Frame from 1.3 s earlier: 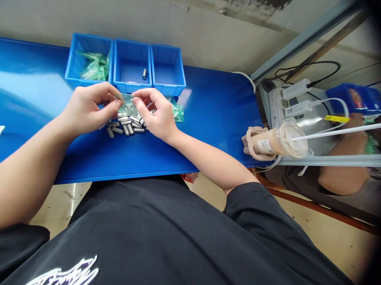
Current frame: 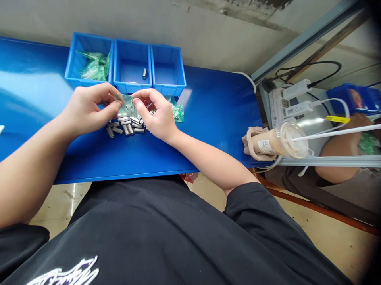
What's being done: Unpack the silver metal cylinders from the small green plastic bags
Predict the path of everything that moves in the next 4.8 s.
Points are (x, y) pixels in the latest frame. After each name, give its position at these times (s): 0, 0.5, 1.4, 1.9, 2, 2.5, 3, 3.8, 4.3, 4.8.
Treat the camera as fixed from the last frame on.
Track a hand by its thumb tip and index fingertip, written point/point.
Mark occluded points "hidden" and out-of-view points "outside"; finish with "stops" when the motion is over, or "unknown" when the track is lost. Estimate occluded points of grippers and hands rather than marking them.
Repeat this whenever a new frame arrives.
small green plastic bag of metal cylinders: (127, 105) (127, 106) (127, 106) (127, 105) (127, 105) (127, 104) (127, 103) (126, 99) (124, 96) (123, 95)
left hand: (119, 104)/(120, 104) (119, 105)/(121, 104) (119, 105)/(120, 104) (119, 104)/(120, 103) (119, 104)/(121, 102) (119, 104)/(122, 100) (118, 104)/(123, 99) (119, 98)/(123, 95) (119, 93)/(122, 92) (118, 94)/(119, 90)

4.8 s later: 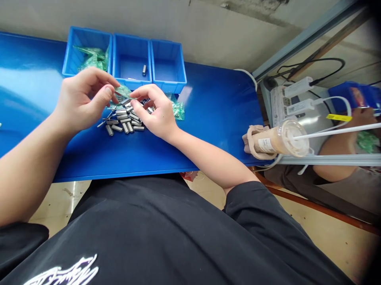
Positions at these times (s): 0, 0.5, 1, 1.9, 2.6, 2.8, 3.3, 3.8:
small green plastic bag of metal cylinders: (123, 93) (124, 90) (125, 88) (126, 89) (127, 88) (128, 87) (131, 81) (129, 87)
left hand: (118, 91)/(119, 88) (120, 93)/(120, 89) (116, 97)/(120, 89) (117, 99)/(122, 91) (118, 98)/(122, 91) (119, 97)/(123, 91) (119, 98)/(124, 95) (115, 97)/(122, 107)
right hand: (131, 98)/(129, 98) (131, 99)/(129, 98) (134, 99)/(130, 99) (136, 100)/(130, 101) (136, 101)/(128, 102) (136, 102)/(127, 102) (141, 101)/(129, 103) (141, 98)/(135, 81)

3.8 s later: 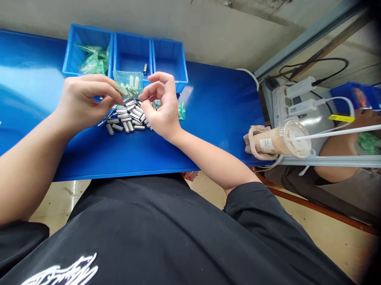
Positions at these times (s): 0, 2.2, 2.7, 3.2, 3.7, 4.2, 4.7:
small green plastic bag of metal cylinders: (129, 85) (85, 52) (64, 38) (63, 41) (86, 54) stops
small green plastic bag of metal cylinders: hidden (161, 100) (161, 100) (161, 100) (163, 104) (163, 104) (136, 90)
left hand: (114, 95)/(121, 106) (91, 65)/(85, 68) (80, 45)/(69, 55) (77, 41)/(71, 57) (79, 64)/(82, 59) (94, 71)/(94, 61) (121, 94)/(124, 93)

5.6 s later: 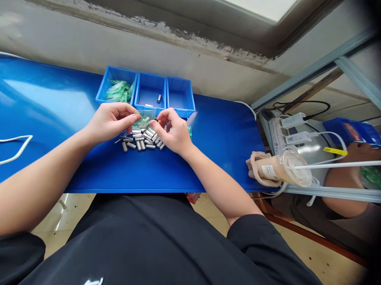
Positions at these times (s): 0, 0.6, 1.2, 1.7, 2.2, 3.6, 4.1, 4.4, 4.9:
left hand: (141, 119)/(138, 120) (142, 117)/(139, 118) (142, 115)/(135, 112) (143, 118)/(138, 108) (143, 118)/(139, 116) (131, 114)/(139, 114) (136, 115)/(138, 116) (138, 114)/(139, 103) (135, 111)/(140, 110)
right hand: (147, 122)/(156, 122) (151, 120)/(152, 123) (151, 121)/(148, 119) (155, 118)/(159, 114) (154, 117)/(159, 111) (155, 119)/(151, 117) (156, 118)/(158, 118) (154, 119)/(153, 116) (156, 118)/(152, 117)

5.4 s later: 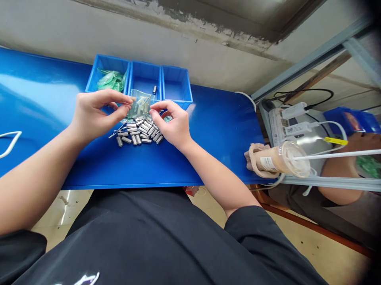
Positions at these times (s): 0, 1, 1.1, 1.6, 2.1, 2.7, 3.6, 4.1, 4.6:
small green plastic bag of metal cylinders: (141, 105) (138, 113) (144, 118) (141, 112) (141, 111) (141, 112) (141, 103) (143, 120) (140, 116)
left hand: (129, 105)/(134, 100) (125, 106)/(128, 105) (124, 105)/(128, 104) (129, 111)/(134, 108) (130, 105)/(132, 107) (132, 107)/(132, 107) (135, 112)/(127, 105) (137, 119)/(137, 118) (135, 112)/(134, 113)
right hand: (151, 110)/(148, 109) (149, 112)/(148, 111) (150, 112)/(149, 112) (150, 109)/(151, 109) (151, 111)/(149, 109) (150, 110)/(152, 110) (151, 111)/(157, 108) (148, 112)/(150, 107) (145, 113)/(145, 112)

